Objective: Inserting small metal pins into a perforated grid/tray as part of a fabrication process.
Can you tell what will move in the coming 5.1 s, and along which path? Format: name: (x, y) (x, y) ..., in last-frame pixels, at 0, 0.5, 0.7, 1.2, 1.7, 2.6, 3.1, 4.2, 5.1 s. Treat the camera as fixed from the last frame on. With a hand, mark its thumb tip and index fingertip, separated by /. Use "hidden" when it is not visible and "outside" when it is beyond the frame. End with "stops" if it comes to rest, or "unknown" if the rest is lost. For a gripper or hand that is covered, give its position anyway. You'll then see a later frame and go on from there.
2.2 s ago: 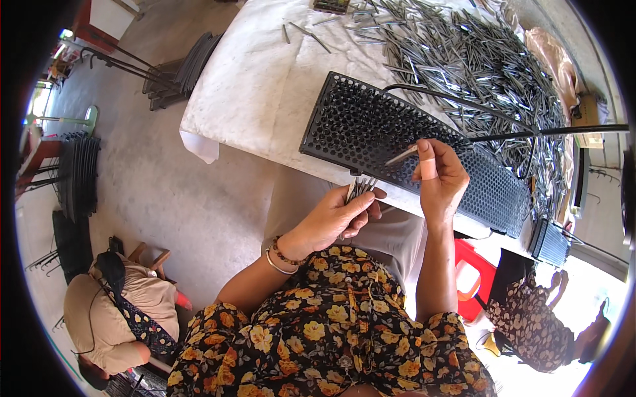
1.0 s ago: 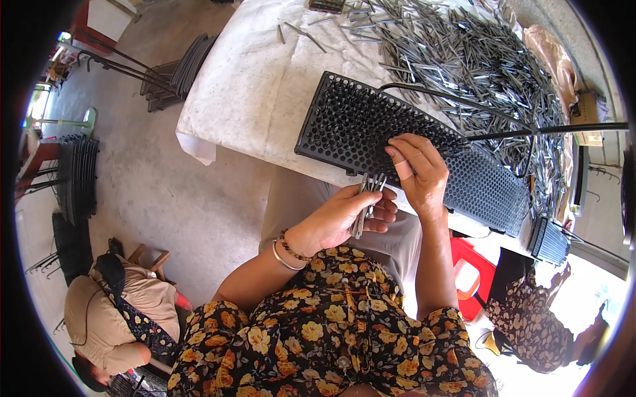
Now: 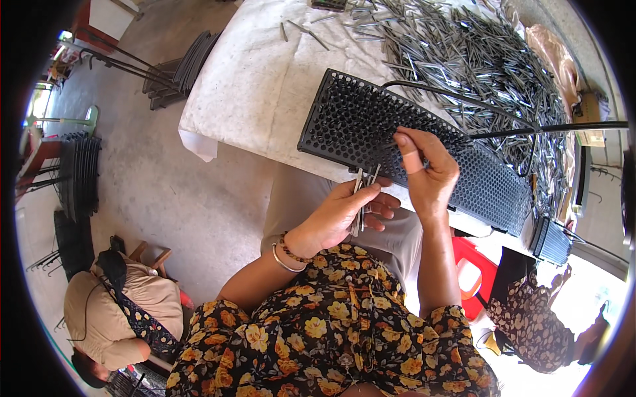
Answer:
bundle of thin metal pins: (361, 198) (353, 200) (351, 199) (359, 198) (356, 199) (358, 204) (353, 204) (359, 197) (356, 211)
thin metal pin: hidden (373, 183) (371, 180) (387, 145) hidden hidden hidden hidden hidden
left hand: (377, 184)/(392, 188) (369, 189)/(381, 190) (370, 190)/(380, 190) (375, 185)/(387, 188) (370, 188)/(384, 198) (369, 201)/(387, 197) (363, 204)/(380, 200) (372, 201)/(384, 199) (369, 198)/(385, 198)
right hand: (401, 140)/(402, 132) (375, 147)/(378, 133) (378, 152)/(384, 136) (397, 138)/(400, 131) (376, 173)/(375, 166) (382, 158)/(385, 146) (395, 155)/(392, 151) (383, 161)/(386, 158) (370, 179)/(368, 174)

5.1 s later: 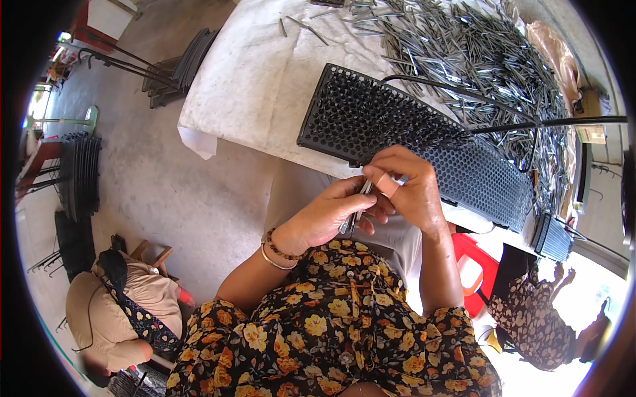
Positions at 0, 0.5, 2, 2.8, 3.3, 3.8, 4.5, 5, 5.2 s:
bundle of thin metal pins: (357, 205) (362, 209) (366, 212) (369, 215) (367, 211) (371, 205) (389, 197) (380, 196) (386, 193)
small bunch of metal pins: hidden (420, 153) (401, 142) (403, 145) hidden hidden hidden hidden hidden
left hand: (370, 193)/(386, 193) (380, 187)/(392, 192) (377, 204)/(394, 203) (383, 206)/(400, 208) (381, 205)/(398, 204) (384, 191)/(399, 196) (402, 193)/(417, 199) (391, 183)/(406, 191) (395, 188)/(408, 196)
right hand: (370, 173)/(369, 168) (437, 139)/(440, 140) (407, 146)/(417, 136) (414, 146)/(426, 140) (398, 149)/(407, 141) (415, 150)/(417, 139) (435, 149)/(435, 144) (416, 154)/(424, 143) (406, 171)/(409, 162)

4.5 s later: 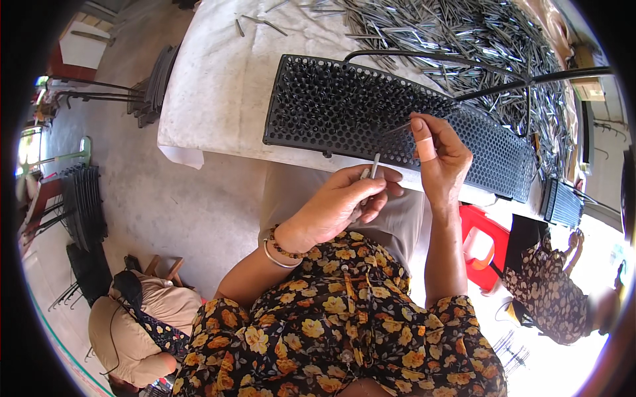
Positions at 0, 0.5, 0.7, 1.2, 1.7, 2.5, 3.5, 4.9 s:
bundle of thin metal pins: (367, 184) (360, 183) (364, 179) (360, 188) (355, 197) (356, 196) (363, 190) (343, 187)
left hand: (380, 178)/(399, 182) (369, 168)/(388, 173) (373, 173)/(391, 179) (376, 180)/(390, 181) (367, 182)/(388, 185) (368, 184)/(388, 187) (372, 182)/(391, 188) (327, 149)/(370, 164)
right hand: (412, 124)/(411, 119) (391, 133)/(398, 119) (381, 154)/(385, 143) (412, 125)/(414, 116) (412, 125)/(411, 118) (413, 132)/(412, 122) (403, 130)/(406, 116) (350, 217)/(346, 189)

